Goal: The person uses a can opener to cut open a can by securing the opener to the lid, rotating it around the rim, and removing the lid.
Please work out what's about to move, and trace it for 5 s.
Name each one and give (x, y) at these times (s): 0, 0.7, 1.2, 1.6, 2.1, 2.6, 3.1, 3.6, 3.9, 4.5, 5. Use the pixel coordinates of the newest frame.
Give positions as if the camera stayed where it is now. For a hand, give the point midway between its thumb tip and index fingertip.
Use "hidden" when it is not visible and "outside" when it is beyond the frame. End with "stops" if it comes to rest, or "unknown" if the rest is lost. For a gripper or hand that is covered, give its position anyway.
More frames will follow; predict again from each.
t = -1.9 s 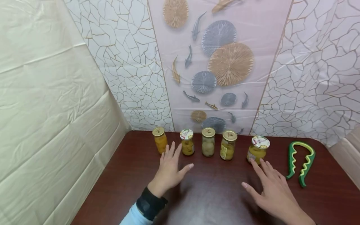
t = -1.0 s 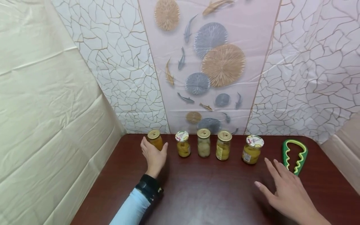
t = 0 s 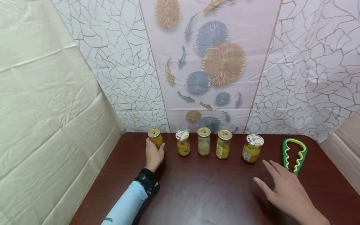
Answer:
glass jar of orange fruit: (157, 141) (170, 152) (193, 165) (196, 170) (196, 174) (197, 175) (195, 176) (193, 176) (193, 176) (194, 177) (197, 178)
gold metal lid with white underside: (154, 133) (166, 142) (190, 153) (194, 158) (196, 162) (197, 163) (196, 164) (193, 165) (194, 165) (194, 165) (198, 165)
green and yellow jar opener: (294, 157) (294, 157) (294, 157) (294, 157) (294, 155) (294, 155) (286, 153) (285, 153) (289, 153) (294, 152) (297, 142)
left hand: (162, 140) (176, 148) (199, 159) (203, 165) (204, 167) (205, 169) (205, 170) (203, 170) (202, 170) (202, 169) (206, 170)
right hand: (261, 169) (262, 168) (262, 169) (270, 165) (290, 164) (289, 167) (292, 169) (293, 174) (295, 168) (307, 166) (309, 157)

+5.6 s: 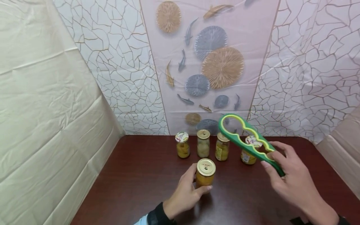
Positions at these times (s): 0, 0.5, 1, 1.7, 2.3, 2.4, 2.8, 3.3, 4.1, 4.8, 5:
glass jar of orange fruit: (205, 179) (208, 177) (211, 177) (207, 179) (209, 180) (209, 180) (208, 181) (212, 192) (210, 191) (191, 183) (184, 177)
gold metal lid with white underside: (206, 167) (210, 165) (213, 162) (213, 165) (214, 165) (213, 165) (214, 166) (214, 172) (215, 172) (233, 162) (234, 162)
green and yellow jar opener: (249, 143) (219, 158) (215, 164) (214, 166) (214, 166) (213, 165) (213, 166) (213, 173) (214, 172) (231, 161) (231, 161)
left hand: (213, 173) (216, 169) (220, 170) (218, 169) (218, 170) (218, 171) (218, 172) (219, 181) (217, 179) (198, 179) (191, 172)
right hand: (266, 161) (239, 176) (234, 180) (233, 175) (237, 173) (237, 172) (236, 171) (236, 170) (237, 169) (252, 161) (253, 162)

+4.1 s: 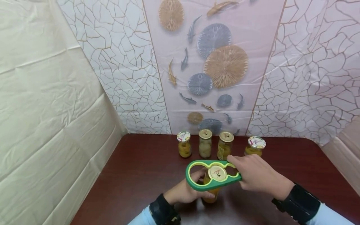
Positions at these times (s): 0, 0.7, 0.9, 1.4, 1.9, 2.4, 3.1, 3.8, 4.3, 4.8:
glass jar of orange fruit: (211, 193) (192, 183) (185, 177) (160, 159) (158, 148) stops
gold metal lid with white underside: (217, 173) (236, 163) (236, 163) (238, 165) (237, 165) (236, 166) (236, 168) (230, 169) (224, 173) (224, 172)
green and yellow jar opener: (216, 173) (233, 162) (234, 162) (235, 163) (235, 164) (234, 165) (235, 167) (228, 169) (222, 172) (222, 171)
left hand: (219, 179) (199, 179) (192, 172) (168, 156) (165, 146) (164, 145) (178, 163) (213, 169) (226, 171) (228, 168)
right hand: (239, 170) (255, 162) (256, 163) (257, 164) (258, 165) (256, 165) (257, 168) (250, 170) (244, 173) (243, 172)

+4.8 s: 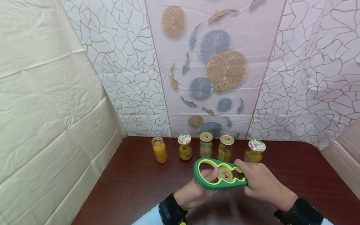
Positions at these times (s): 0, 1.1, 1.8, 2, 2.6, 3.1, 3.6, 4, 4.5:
gold metal lid with white underside: (225, 174) (186, 173) (172, 177) (169, 177) (167, 174) (167, 170) (167, 168) (165, 167) (163, 166)
green and yellow jar opener: (223, 174) (253, 149) (252, 155) (251, 158) (256, 155) (255, 154) (257, 155) (259, 157) (259, 158)
left hand: (229, 170) (193, 169) (182, 175) (177, 176) (175, 174) (175, 171) (174, 169) (173, 168) (171, 168)
right hand: (243, 175) (267, 155) (267, 161) (268, 162) (269, 159) (265, 158) (264, 159) (266, 161) (268, 162)

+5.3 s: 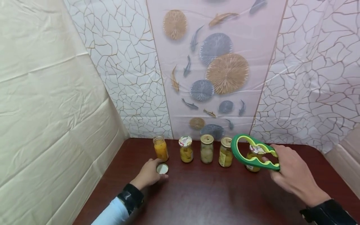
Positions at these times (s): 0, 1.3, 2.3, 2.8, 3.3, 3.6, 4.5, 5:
green and yellow jar opener: (257, 153) (244, 158) (241, 159) (230, 167) (222, 171) (219, 171) stops
small jar with white patterned lid: (186, 149) (186, 148) (192, 157) (207, 175) (217, 178) stops
left hand: (170, 167) (189, 150) (199, 155) (216, 173) (226, 175) (227, 176) (227, 179) (227, 181)
right hand: (272, 156) (260, 159) (256, 161) (249, 167) (243, 167) (239, 167) (238, 176) (238, 176)

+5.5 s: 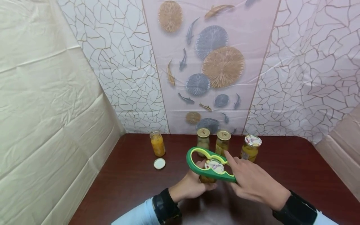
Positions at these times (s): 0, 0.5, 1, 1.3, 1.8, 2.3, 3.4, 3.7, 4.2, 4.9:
green and yellow jar opener: (213, 166) (214, 166) (212, 165) (211, 165) (211, 167) (210, 167) (211, 171) (209, 170) (212, 170) (215, 175)
small jar with white patterned lid: (211, 174) (212, 174) (209, 173) (209, 173) (209, 174) (209, 174) (209, 178) (207, 177) (210, 178) (214, 183)
left hand: (221, 170) (221, 171) (218, 172) (218, 171) (218, 171) (218, 172) (217, 173) (216, 174) (221, 177) (223, 186)
right hand: (229, 165) (227, 169) (231, 172) (225, 167) (222, 167) (225, 174) (221, 172) (219, 175) (223, 177) (225, 178)

